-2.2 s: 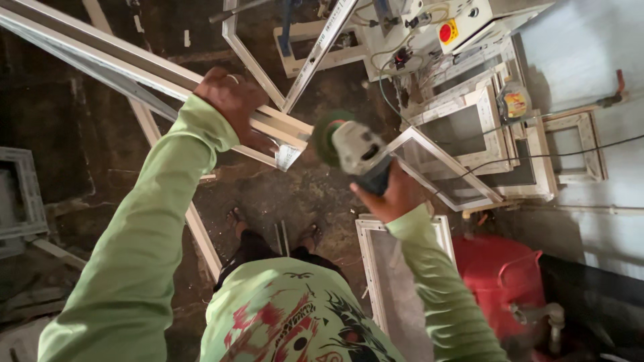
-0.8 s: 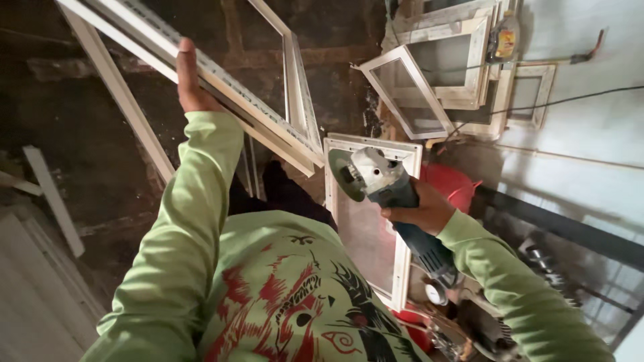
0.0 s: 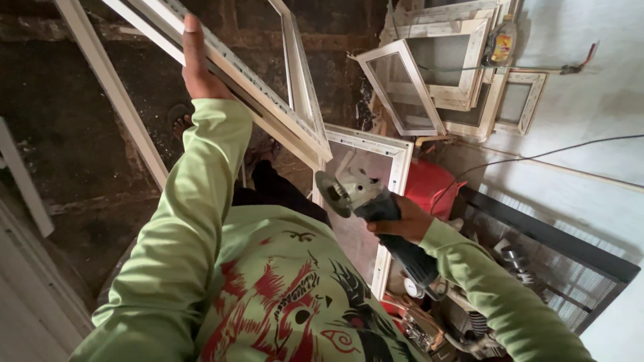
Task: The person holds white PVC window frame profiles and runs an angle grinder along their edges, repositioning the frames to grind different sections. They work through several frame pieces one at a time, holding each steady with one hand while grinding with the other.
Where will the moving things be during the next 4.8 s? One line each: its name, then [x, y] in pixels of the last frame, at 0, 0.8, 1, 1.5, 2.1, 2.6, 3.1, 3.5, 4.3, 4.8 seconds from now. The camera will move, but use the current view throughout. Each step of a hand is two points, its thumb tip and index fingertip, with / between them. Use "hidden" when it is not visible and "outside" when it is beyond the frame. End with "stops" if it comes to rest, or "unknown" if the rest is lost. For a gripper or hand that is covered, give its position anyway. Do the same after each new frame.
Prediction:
angle grinder: [380, 211] [400, 192] [396, 178] [410, 201] [391, 200] [393, 201] [399, 215] [395, 204] stops
large white PVC window frame: [226, 70] [233, 81] [228, 75] [233, 75] [240, 79] [242, 78] [246, 78] stops
left hand: [188, 29]/[208, 18] [194, 42]/[205, 32] [194, 41]/[207, 30] [200, 39]/[218, 33] [206, 37]/[218, 31] [207, 34]/[215, 27] [212, 37]/[219, 28] [212, 37]/[220, 29] [209, 26]/[218, 20] [210, 25]/[216, 18]
right hand: [371, 230]/[370, 215] [392, 209]/[391, 198] [388, 196]/[383, 181] [404, 220]/[401, 203] [383, 215]/[379, 203] [381, 219]/[378, 206] [394, 233]/[390, 215] [385, 220]/[382, 207] [384, 215]/[383, 200] [385, 215]/[385, 203]

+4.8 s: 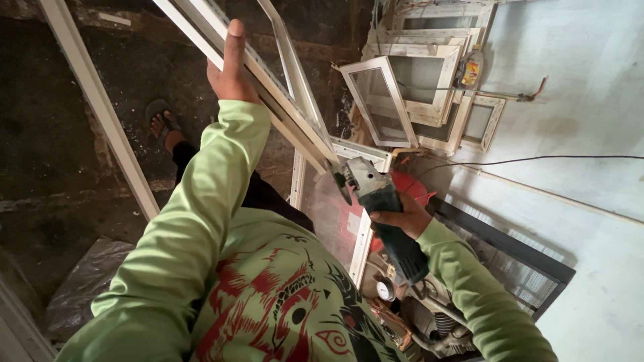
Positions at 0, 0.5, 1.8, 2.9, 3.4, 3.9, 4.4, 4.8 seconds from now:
angle grinder: [384, 204] [386, 205] [384, 199] [386, 200] [391, 201] [382, 207] [396, 202] [400, 191]
large white PVC window frame: [258, 72] [259, 71] [263, 68] [263, 68] [265, 69] [264, 68] [260, 69] outside
left hand: [231, 19]/[229, 13] [234, 16]/[232, 13] [235, 18]/[238, 15] [235, 15]/[235, 11] [235, 15]/[236, 12] [235, 17]/[234, 12] [233, 18]/[233, 16] outside
right hand: [375, 217]/[374, 206] [378, 219]/[378, 207] [376, 211]/[372, 192] [377, 212]/[374, 198] [382, 215]/[379, 200] [377, 221]/[374, 213] [393, 217]/[393, 201] [397, 198]/[399, 178]

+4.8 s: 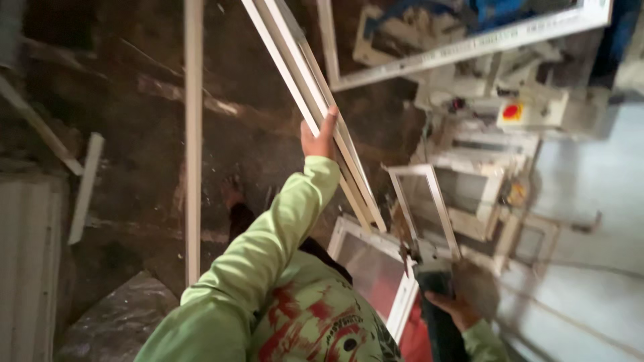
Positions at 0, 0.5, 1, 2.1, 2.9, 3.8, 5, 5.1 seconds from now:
angle grinder: [435, 287] [446, 276] [429, 252] [442, 248] [451, 243] [447, 240] [452, 188] [452, 185]
large white PVC window frame: [312, 96] [314, 92] [252, 113] [174, 170] [350, 93] [385, 36] [412, 9] [414, 9]
left hand: [332, 105]/[322, 106] [328, 55]/[321, 46] [197, 275]/[166, 243] [209, 246]/[183, 209] [384, 150]/[375, 110] [401, 54]/[407, 6] [414, 108]/[436, 86] [415, 109]/[437, 88]
right hand: [431, 293]/[434, 274] [445, 266]/[436, 265] [426, 250]/[420, 246] [443, 246]/[436, 234] [450, 241]/[443, 234] [442, 242]/[440, 234] [434, 201]/[458, 188] [432, 199]/[456, 188]

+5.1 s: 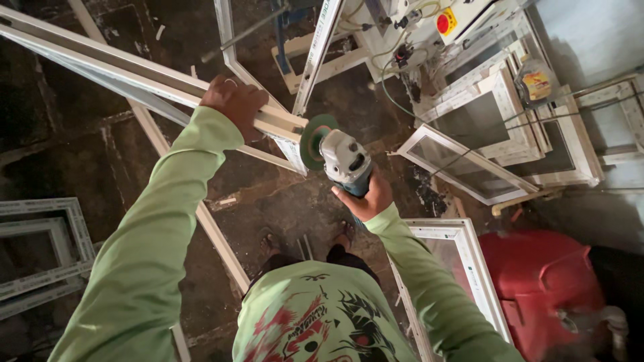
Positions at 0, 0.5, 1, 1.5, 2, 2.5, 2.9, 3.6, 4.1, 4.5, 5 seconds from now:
angle grinder: [346, 166] [347, 172] [341, 172] [342, 163] [353, 165] [361, 154] [335, 179] [342, 177] [408, 157] [409, 231] [374, 250]
large white PVC window frame: [166, 83] [165, 83] [166, 90] [163, 92] [161, 89] [160, 93] [159, 99] [161, 100] [147, 119] [176, 122] [195, 181]
left hand: [257, 133]/[259, 105] [261, 136]/[262, 107] [261, 137]/[261, 111] [258, 140]/[260, 114] [260, 138]/[261, 111] [257, 142]/[259, 115] [256, 146]/[259, 118] [256, 148]/[258, 122] [191, 104]/[182, 107] [152, 111]/[169, 108] [161, 167]/[184, 163]
right hand: [335, 191]/[354, 164] [336, 198]/[352, 170] [332, 196]/[352, 170] [334, 190]/[351, 161] [347, 193]/[366, 157] [355, 185]/[375, 148] [323, 204]/[340, 175] [350, 204]/[366, 168] [395, 182]/[412, 150] [399, 248]/[405, 230] [367, 268]/[371, 256]

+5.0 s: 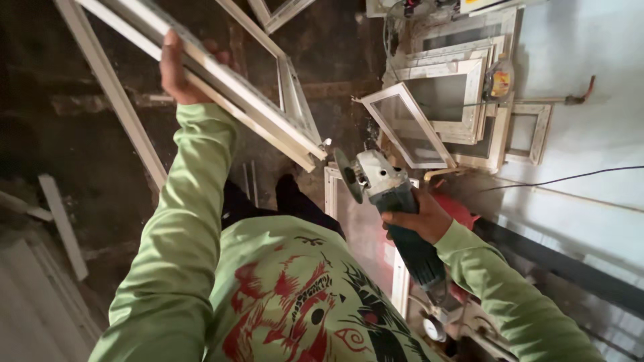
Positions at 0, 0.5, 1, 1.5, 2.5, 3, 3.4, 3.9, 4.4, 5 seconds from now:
angle grinder: [395, 204] [397, 212] [377, 220] [402, 218] [398, 218] [392, 209] [390, 210] [401, 215] [391, 209] [390, 213]
large white PVC window frame: [211, 75] [217, 93] [226, 99] [230, 102] [233, 103] [229, 104] [228, 103] stops
left hand: [170, 38]/[198, 43] [166, 47]/[194, 49] [175, 46]/[201, 47] [181, 51]/[206, 47] [190, 61]/[206, 54] [189, 63]/[201, 50] stops
right hand: [388, 219]/[388, 207] [388, 234]/[387, 219] [368, 239]/[368, 222] [394, 234]/[393, 222] [391, 232]/[387, 220] [383, 225]/[381, 216] [381, 227]/[378, 217] [391, 231]/[391, 220] [382, 223]/[379, 215] [380, 224]/[380, 215]

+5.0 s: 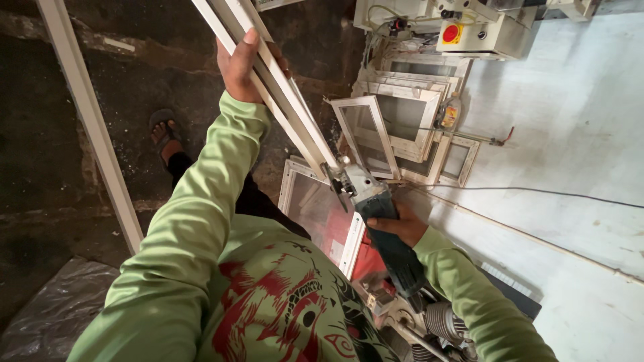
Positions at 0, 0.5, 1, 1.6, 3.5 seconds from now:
large white PVC window frame: [270, 80] [270, 81] [269, 80] [271, 79] [235, 93]
left hand: [251, 32]/[249, 19] [251, 33]/[249, 18] [250, 30]/[249, 21] [253, 30]/[249, 19] [243, 12]/outside
right hand: [372, 223]/[369, 215] [374, 223]/[370, 214] [373, 226]/[369, 216] [376, 222]/[371, 215] [380, 206]/[375, 203]

